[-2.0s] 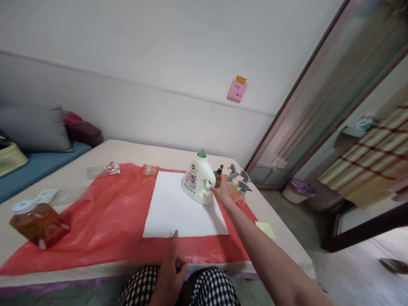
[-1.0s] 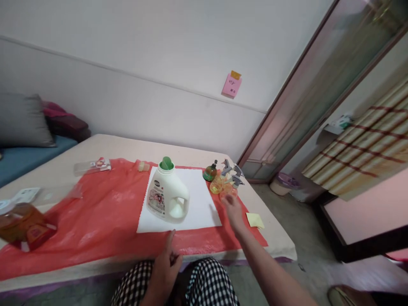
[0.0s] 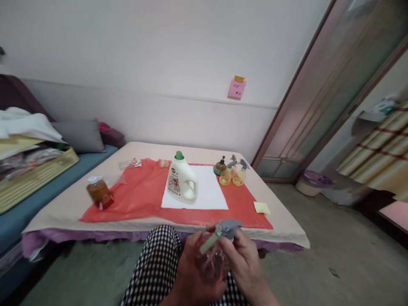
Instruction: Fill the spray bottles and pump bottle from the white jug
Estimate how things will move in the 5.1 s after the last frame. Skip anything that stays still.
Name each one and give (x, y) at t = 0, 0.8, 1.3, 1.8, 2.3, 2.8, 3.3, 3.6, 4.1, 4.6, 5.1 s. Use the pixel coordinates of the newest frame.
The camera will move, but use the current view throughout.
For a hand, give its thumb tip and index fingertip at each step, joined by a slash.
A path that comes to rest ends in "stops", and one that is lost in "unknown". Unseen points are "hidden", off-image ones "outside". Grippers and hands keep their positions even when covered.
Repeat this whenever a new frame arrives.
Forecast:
pink spray bottle: (212, 262) (202, 270) (206, 280) (203, 263) (205, 262) (204, 262) (203, 252) (213, 215) (203, 162) (199, 156) (196, 152)
grey trigger spray head: (226, 229) (208, 219) (192, 226) (181, 220) (182, 217) (177, 217) (146, 201) (132, 205) (155, 216) stops
left hand: (226, 282)/(208, 234) outside/(192, 232) (193, 247)/(201, 230) (188, 233)/(189, 223) (188, 231)/(188, 223) (184, 230)/(184, 218) (147, 205)/(152, 199) (148, 201)/(145, 202) (167, 218)/(166, 220) stops
right hand: (220, 234)/(215, 238) (226, 261)/(202, 245) (224, 257)/(199, 252) (221, 248)/(197, 236) (218, 249)/(192, 249) (225, 255)/(196, 241) (218, 249)/(203, 237) (224, 218)/(214, 213) (209, 159)/(208, 160) (200, 149)/(203, 151) (193, 147)/(199, 144)

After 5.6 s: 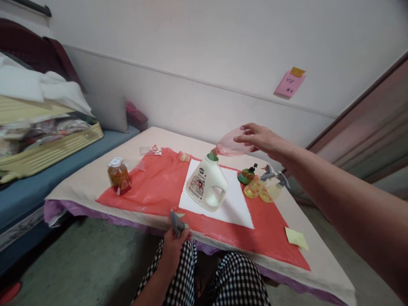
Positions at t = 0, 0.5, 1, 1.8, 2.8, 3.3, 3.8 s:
pink spray bottle: (234, 144) (233, 141) (230, 153) (279, 245) (273, 285) outside outside
grey trigger spray head: (177, 223) (177, 223) (177, 223) (179, 197) (213, 230) (202, 239) (198, 241)
left hand: (189, 227)/(187, 227) (188, 227)/(186, 226) (190, 229)/(186, 227) (195, 205)/(196, 203) (242, 256)/(236, 239) (236, 281)/(228, 254) (223, 272)/(221, 256)
right hand: (233, 139)/(238, 130) (231, 138)/(234, 123) (235, 164)/(236, 139) (318, 260)/(295, 237) outside/(287, 264) outside/(256, 272) outside/(246, 271)

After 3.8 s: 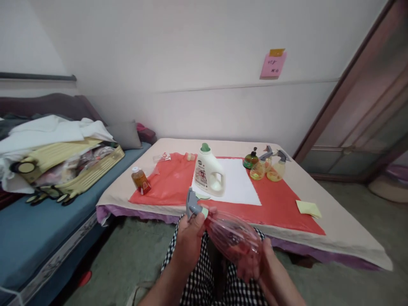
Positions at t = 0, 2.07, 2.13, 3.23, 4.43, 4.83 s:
pink spray bottle: (234, 241) hidden hidden (189, 160) stops
grey trigger spray head: (194, 205) hidden (187, 148) stops
yellow spray bottle: (258, 171) (259, 169) (259, 168) (240, 268) (227, 269) (226, 264)
grey trigger spray head: (265, 156) (268, 157) (267, 158) (217, 217) (193, 214) (192, 212)
right hand: (254, 239)/(237, 225) (254, 168)/(268, 165) (253, 166)/(267, 165) (266, 251)/(226, 231) (251, 256)/(213, 253) (246, 257)/(216, 242)

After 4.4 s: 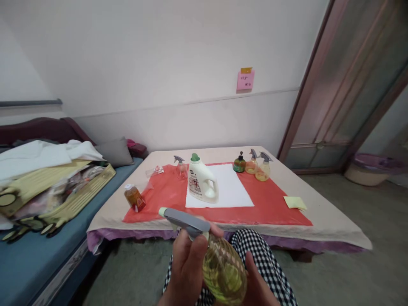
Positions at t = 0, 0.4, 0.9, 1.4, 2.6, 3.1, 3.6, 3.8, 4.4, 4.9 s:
yellow spray bottle: (224, 271) (222, 266) (226, 241) (219, 170) (200, 144) (198, 144) (208, 152) (218, 171) (238, 206) (231, 218)
grey trigger spray head: (187, 223) (185, 219) (164, 197) (141, 204) (144, 210) (142, 210) (147, 207) (153, 202) (169, 193) (190, 199)
left hand: (198, 233)/(209, 229) (197, 227)/(210, 230) (175, 198)/(181, 195) (149, 199)/(151, 194) (165, 211)/(157, 206) (156, 209)/(153, 207) (167, 208)/(160, 204) (162, 200)/(165, 195) (174, 189)/(180, 186) (203, 199)/(210, 196)
right hand: (244, 254)/(210, 258) (238, 256)/(212, 248) (236, 240)/(223, 236) (223, 167)/(222, 167) (193, 143)/(200, 133) (192, 141)/(197, 133) (206, 148)/(217, 143) (223, 165)/(222, 169) (254, 201)/(247, 198) (248, 222)/(247, 207)

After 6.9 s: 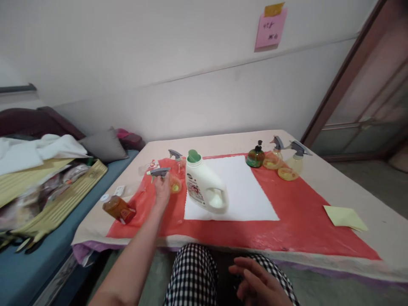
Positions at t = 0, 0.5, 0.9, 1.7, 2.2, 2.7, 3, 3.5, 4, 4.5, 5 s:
grey trigger spray head: (160, 173) (165, 168) (169, 165) stops
pale yellow spray bottle: (291, 167) (291, 167) (291, 166) outside outside outside outside outside (240, 214) (218, 162) (203, 142)
grey trigger spray head: (299, 149) (299, 149) (300, 147) outside hidden hidden outside outside (87, 293) (103, 267) (123, 246)
right hand: (240, 264)/(234, 260) (283, 203)/(286, 202) (287, 161)/(297, 159) outside/(242, 293) outside unknown

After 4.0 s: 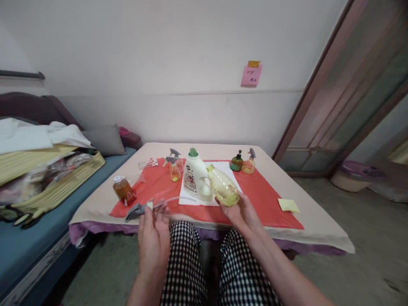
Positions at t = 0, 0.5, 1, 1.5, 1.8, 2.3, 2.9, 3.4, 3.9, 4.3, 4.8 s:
pale yellow spray bottle: (222, 186) (211, 156) (203, 143) (201, 139) (212, 148) (238, 206) (248, 226) (245, 225) (227, 232) (226, 242) (216, 241)
grey trigger spray head: (138, 211) (137, 207) (144, 200) (146, 201) (147, 197) (164, 192) (143, 210) (141, 212) (184, 213) (188, 213) (180, 215)
left hand: (147, 206)/(153, 202) (158, 207)/(157, 204) (154, 203)/(158, 200) (156, 205)/(159, 202) (156, 199)/(159, 194) (168, 189)/(174, 185) (155, 199)/(163, 196) (157, 203)/(162, 200) (203, 212)/(203, 204) (201, 215)/(205, 210) (192, 215)/(196, 212)
right hand: (234, 189)/(227, 185) (216, 152)/(218, 148) (202, 139)/(207, 132) (198, 138)/(202, 129) (216, 147)/(221, 145) (251, 206)/(245, 203) (268, 228)/(259, 221) (267, 229)/(256, 220) (245, 241)/(241, 223) (245, 233)/(222, 234) (233, 252)/(224, 229)

